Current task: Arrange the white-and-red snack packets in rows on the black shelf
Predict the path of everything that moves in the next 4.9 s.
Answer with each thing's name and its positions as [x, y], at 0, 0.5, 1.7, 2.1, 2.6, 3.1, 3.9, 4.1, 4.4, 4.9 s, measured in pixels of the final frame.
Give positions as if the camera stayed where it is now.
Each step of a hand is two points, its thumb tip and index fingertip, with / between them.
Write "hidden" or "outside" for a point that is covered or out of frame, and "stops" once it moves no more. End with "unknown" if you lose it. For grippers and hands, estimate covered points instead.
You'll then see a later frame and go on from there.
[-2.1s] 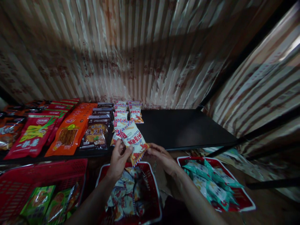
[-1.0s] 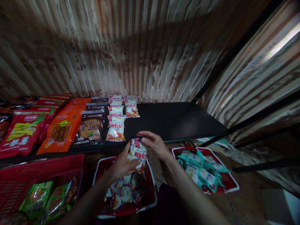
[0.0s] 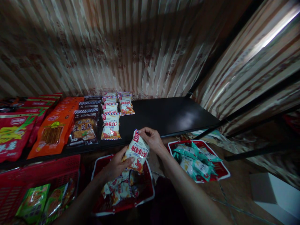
white-and-red snack packet: [137, 152] [137, 152] [140, 140] [139, 140] [139, 141] [135, 131] [141, 122] [139, 126] [131, 136] [126, 137]
left hand: [135, 158]/[136, 149] [134, 159]/[135, 148] [130, 147]/[130, 142] [129, 146]/[128, 150] [128, 147]/[130, 149] [127, 143]/[129, 142] [135, 140]/[137, 139] [131, 139]/[131, 131] [122, 131]/[122, 129] [119, 131]/[118, 127]
right hand: [138, 132]/[139, 136] [140, 133]/[140, 137] [147, 126]/[146, 128] [147, 126]/[147, 128] [146, 126]/[146, 128] [148, 124]/[142, 126] [146, 138]/[148, 133] [147, 138]/[148, 133] [144, 143]/[142, 138] [144, 143]/[140, 139]

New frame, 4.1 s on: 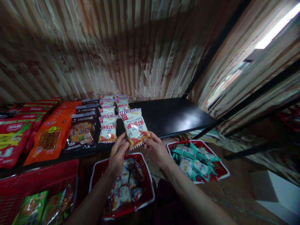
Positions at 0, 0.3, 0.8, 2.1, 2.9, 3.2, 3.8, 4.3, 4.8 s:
white-and-red snack packet: [135, 128] [127, 138] [123, 139] [134, 149] [136, 145] [137, 140] [131, 144] [127, 146] [127, 142]
left hand: [128, 141]/[128, 133] [118, 134]/[118, 132] [116, 134]/[115, 130] [119, 139]/[119, 139] [120, 139]/[118, 138] [124, 141]/[121, 140] [119, 137]/[122, 135] [116, 134]/[118, 136] [111, 133]/[113, 131]
right hand: [143, 140]/[144, 135] [140, 145]/[139, 139] [140, 144]/[136, 140] [150, 137]/[151, 138] [151, 138]/[153, 138] [153, 139]/[157, 140] [136, 164]/[135, 168] [131, 167]/[131, 170] [143, 145]/[144, 143]

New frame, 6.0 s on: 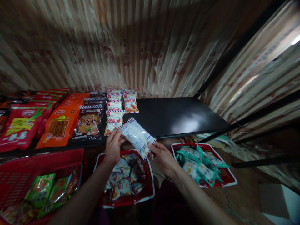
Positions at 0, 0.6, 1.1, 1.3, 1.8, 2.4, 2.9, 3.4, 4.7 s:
white-and-red snack packet: [138, 137] [137, 143] [136, 142] [137, 142] [137, 140] [138, 142] [139, 131] [137, 135] [140, 132]
left hand: [121, 129]/[123, 129] [127, 132]/[125, 131] [124, 130]/[122, 131] [124, 130]/[121, 131] [123, 130]/[121, 130] [124, 130]/[123, 131] [126, 132]/[128, 131] [133, 136]/[133, 131] [136, 138]/[132, 131]
right hand: [148, 143]/[148, 149] [148, 149]/[148, 154] [153, 141]/[149, 143] [154, 140]/[154, 146] [156, 138]/[154, 137] [156, 135]/[155, 139] [156, 133]/[156, 136] [153, 141]/[145, 129] [142, 148]/[145, 128]

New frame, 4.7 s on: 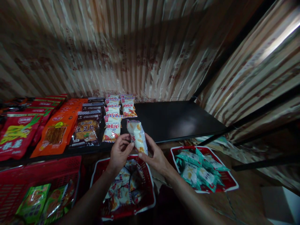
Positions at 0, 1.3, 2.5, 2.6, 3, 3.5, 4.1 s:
white-and-red snack packet: [138, 137] [141, 123] [137, 118] [136, 117] [131, 113] stops
left hand: [134, 143]/[130, 136] [135, 137]/[133, 132] [134, 138]/[132, 125] [134, 138]/[132, 124] [133, 135]/[133, 122] [134, 136]/[133, 125] [134, 137]/[135, 127]
right hand: [140, 154]/[143, 133] [149, 130]/[147, 128] [142, 126]/[144, 122] [141, 124]/[143, 121] [135, 118]/[137, 116] [135, 117]/[135, 115] [136, 119]/[137, 117]

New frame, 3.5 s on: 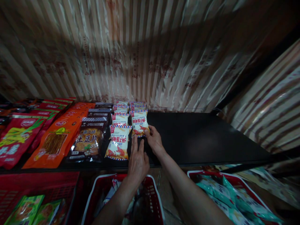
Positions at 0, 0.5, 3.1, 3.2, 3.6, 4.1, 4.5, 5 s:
small stack of white-and-red snack packets: hidden hidden hidden hidden hidden [123, 224] outside hidden
left hand: [142, 154]/[143, 140] [143, 155]/[144, 142] [116, 210]/[122, 204] [116, 208]/[122, 204] [116, 208]/[121, 199] [117, 214]/[117, 219] outside unknown

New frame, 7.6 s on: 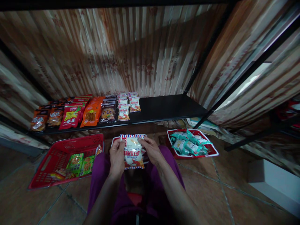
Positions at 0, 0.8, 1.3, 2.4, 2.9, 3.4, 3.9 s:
small stack of white-and-red snack packets: [133, 152] [133, 153] [133, 155] [131, 147] [129, 142] [127, 143] [126, 145]
left hand: [125, 140]/[125, 141] [123, 140]/[123, 140] [122, 141]/[122, 140] [127, 148]/[127, 143] [124, 144]/[124, 142] [123, 142]/[123, 143] [121, 142]/[121, 144]
right hand: [139, 139]/[138, 143] [138, 137]/[137, 139] [137, 137]/[136, 139] [139, 136]/[137, 135] [135, 144]/[134, 144] [135, 146]/[135, 145] [127, 155]/[128, 154]

